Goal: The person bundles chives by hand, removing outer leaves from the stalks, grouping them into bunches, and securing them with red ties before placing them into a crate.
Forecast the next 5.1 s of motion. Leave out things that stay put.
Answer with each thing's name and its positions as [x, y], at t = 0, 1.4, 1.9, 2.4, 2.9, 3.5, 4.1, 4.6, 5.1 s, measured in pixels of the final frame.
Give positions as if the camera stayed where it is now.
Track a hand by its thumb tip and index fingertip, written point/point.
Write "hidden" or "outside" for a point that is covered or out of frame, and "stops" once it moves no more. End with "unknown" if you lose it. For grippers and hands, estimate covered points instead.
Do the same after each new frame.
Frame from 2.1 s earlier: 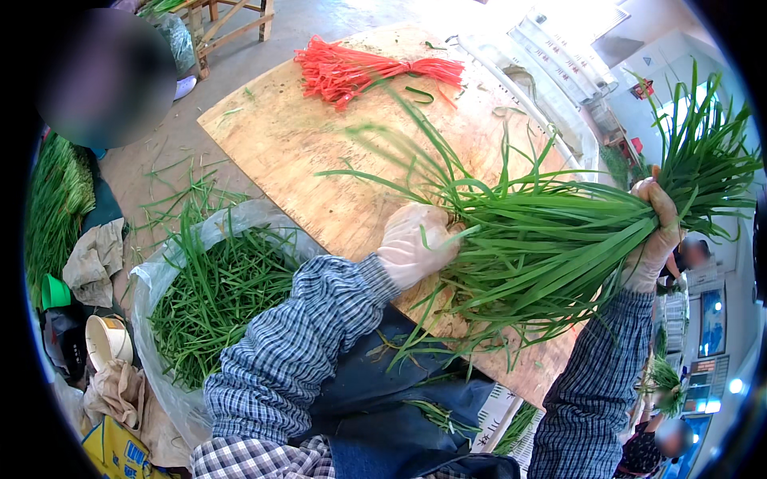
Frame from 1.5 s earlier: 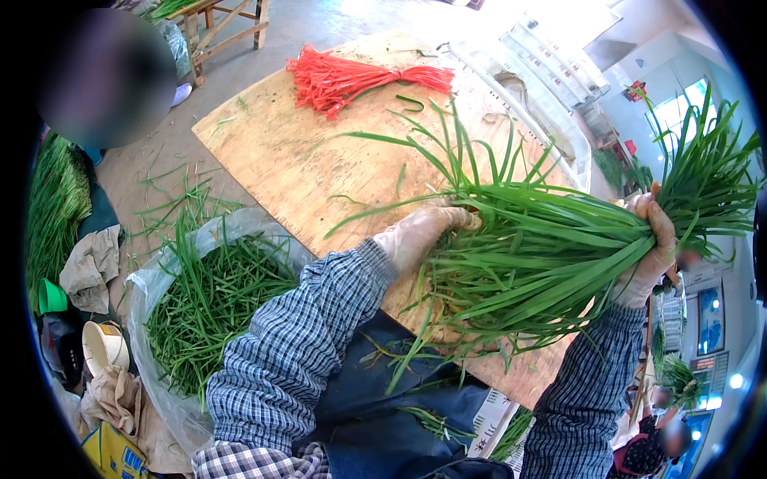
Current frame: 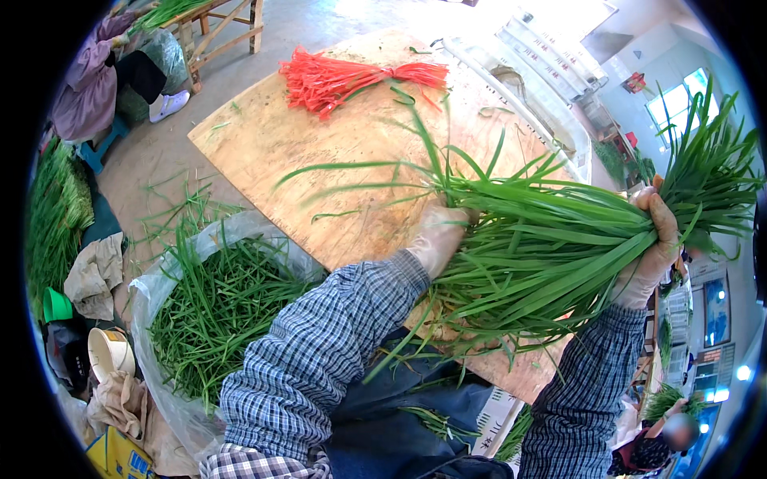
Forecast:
bunch of green chives: [575, 242] [600, 258] [572, 264] [573, 275] [574, 285] [568, 293] [559, 291] [557, 319] [568, 325]
left hand: [480, 214]/[475, 209] [194, 300]/[173, 276] [376, 235]/[359, 210] [256, 313]/[233, 276] [423, 313]/[408, 256] [479, 305]/[483, 245] [348, 272]/[356, 257] [293, 299]/[310, 260] [261, 333]/[267, 308]
right hand: [655, 200]/[652, 178] [733, 198]/[726, 174] [719, 191]/[709, 158] [727, 204]/[716, 203] [726, 228]/[710, 255] [702, 210]/[690, 234] [723, 229]/[709, 249] [728, 250]/[708, 264] [728, 279]/[726, 246]

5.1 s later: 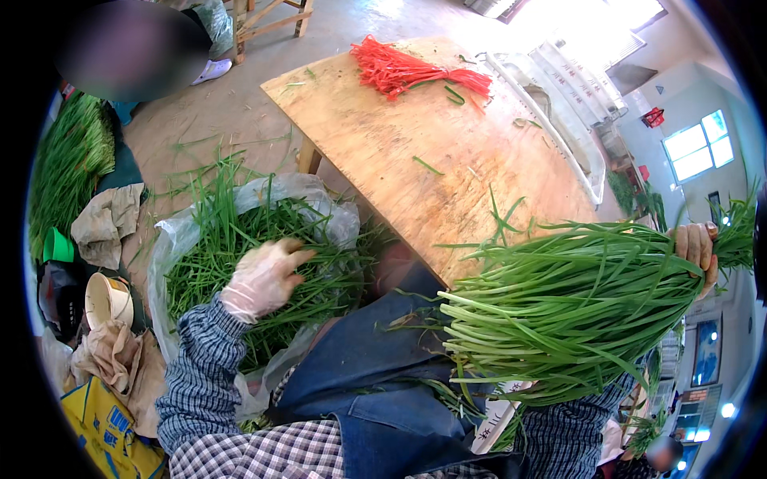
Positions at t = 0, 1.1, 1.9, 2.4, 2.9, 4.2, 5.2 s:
bunch of green chives: [587, 293] [511, 249] [519, 271] [525, 277] [524, 278] [527, 285] [531, 299]
left hand: [309, 280]/[319, 257] [288, 277]/[294, 282] [395, 280]/[393, 244] [360, 277]/[359, 263] [394, 266]/[395, 260] [369, 288]/[383, 274] [426, 270]/[431, 251]
right hand: [714, 258]/[711, 232] [587, 217]/[581, 213] [607, 232]/[603, 218] [615, 235]/[608, 220] [616, 238]/[609, 232] [619, 244]/[611, 232] [631, 254]/[624, 245]

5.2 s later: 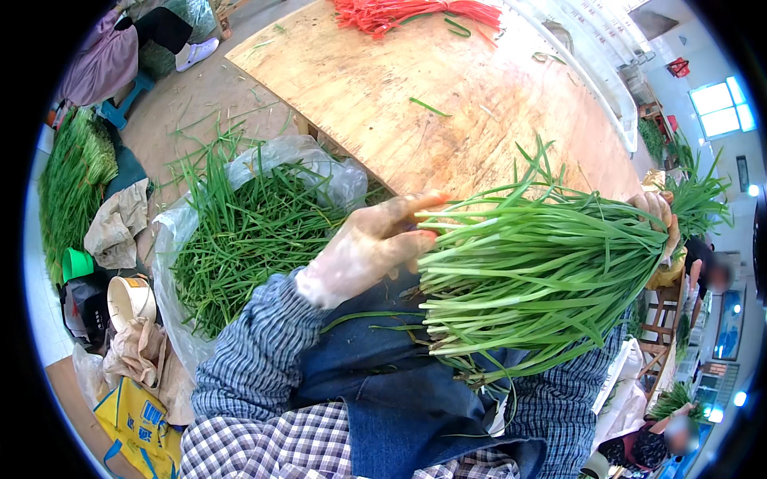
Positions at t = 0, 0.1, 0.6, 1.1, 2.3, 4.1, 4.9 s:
bunch of green chives: [561, 263] [563, 266] [558, 264] [558, 269] [571, 270] [572, 313] [574, 320]
left hand: [427, 239]/[434, 214] [442, 238]/[445, 232] [319, 259]/[330, 227] [331, 258]/[334, 247] [429, 250]/[434, 239] [393, 283]/[402, 267] [399, 282]/[386, 282]
right hand: [678, 220]/[670, 207] [679, 219]/[671, 214] [671, 222]/[662, 224] [671, 228]/[661, 231] [693, 240]/[686, 220] [704, 282]/[700, 264] [713, 301]/[713, 278]

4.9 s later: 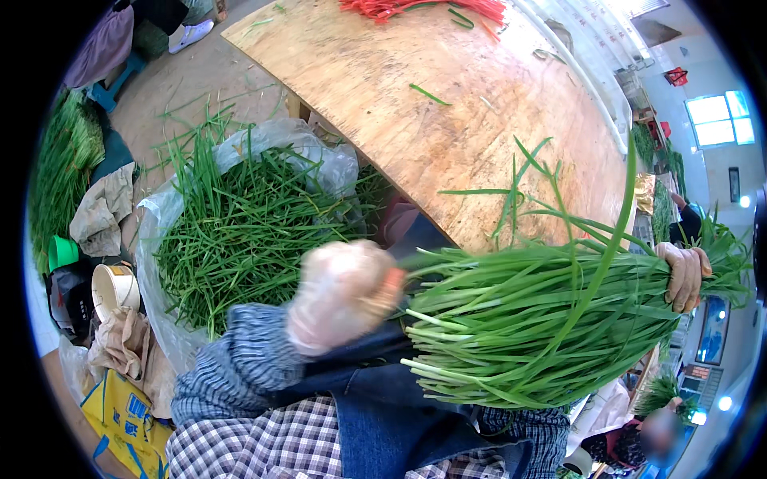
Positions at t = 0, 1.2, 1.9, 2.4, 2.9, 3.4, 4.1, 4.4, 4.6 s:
bunch of green chives: [563, 314] [543, 282] [496, 168] [502, 182] [511, 183] [504, 184] [512, 190] [517, 190] [512, 196]
left hand: [389, 272]/[376, 272] [477, 189]/[525, 211] [397, 266]/[410, 277] [247, 273]/[242, 261] [449, 190]/[425, 184] [289, 223]/[281, 216] [420, 195]/[447, 182] [417, 198]/[437, 184] [365, 218]/[385, 206]
right hand: [702, 300]/[703, 278] [669, 176]/[662, 171] [589, 126]/[586, 128] [590, 139]/[592, 144] [605, 137]/[603, 142] [597, 136]/[594, 140] [600, 148]/[593, 149] stops

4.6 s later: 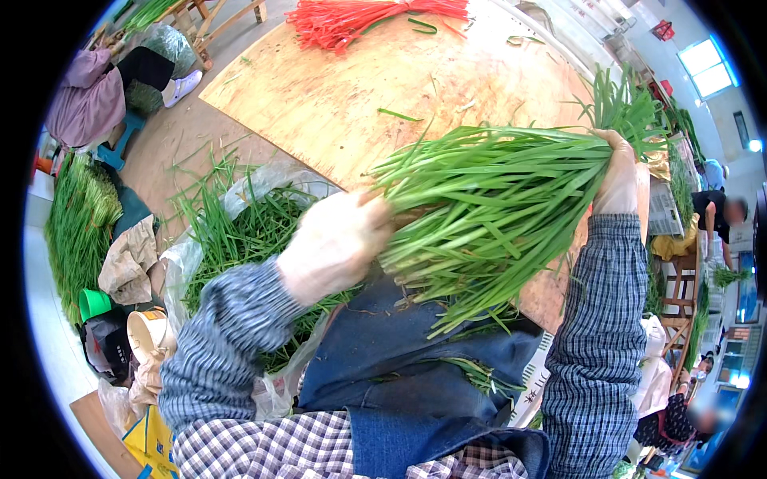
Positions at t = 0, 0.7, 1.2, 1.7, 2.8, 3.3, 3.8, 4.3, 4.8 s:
bunch of green chives: [515, 194] [526, 193] [494, 173] [487, 173] [495, 177] [501, 176] [507, 174] [504, 178] [502, 179]
left hand: [359, 246]/[376, 231] [402, 195]/[388, 182] [322, 248]/[344, 219] [381, 240]/[405, 223] [411, 244]/[433, 228] [363, 248]/[372, 238] [424, 263]/[442, 234] [441, 280]/[455, 265] [331, 300]/[353, 280]
right hand: [602, 129]/[596, 130] [608, 126]/[600, 127] [574, 102]/[576, 108] [574, 106]/[572, 110] [580, 111]/[578, 115] [589, 115]/[588, 118] [592, 118]/[596, 122] [592, 127]/[592, 131] [593, 127]/[591, 132]

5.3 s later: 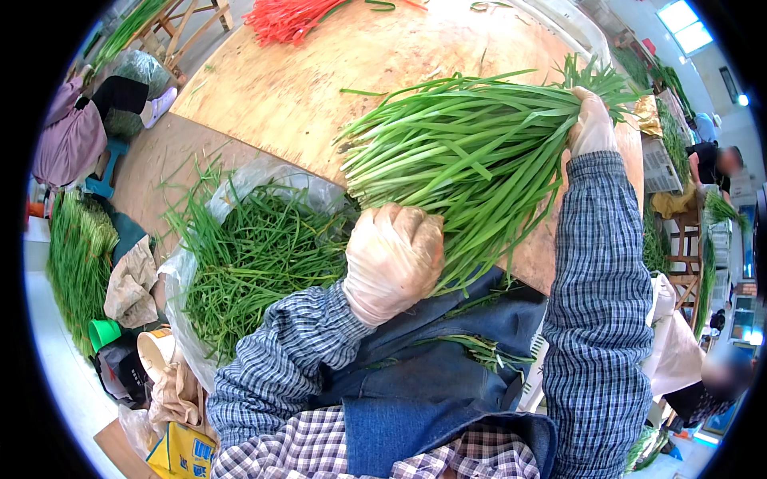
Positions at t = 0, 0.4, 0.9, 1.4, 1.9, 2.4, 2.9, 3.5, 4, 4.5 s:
left hand: [429, 238]/[438, 218] [432, 240]/[441, 219] [268, 300]/[272, 284] [374, 295]/[380, 287] [397, 232]/[432, 209] [416, 231]/[443, 217] [242, 302]/[249, 289] [352, 248]/[360, 236] [333, 173]/[323, 183] [383, 189]/[396, 164]
right hand: [569, 85]/[573, 91] [567, 84]/[572, 89] [567, 83]/[567, 88] [572, 89]/[575, 95] [566, 85]/[571, 92] [579, 88]/[569, 88] [589, 88]/[580, 88] [586, 94]/[576, 94] [579, 92]/[576, 96] [585, 94]/[574, 92]

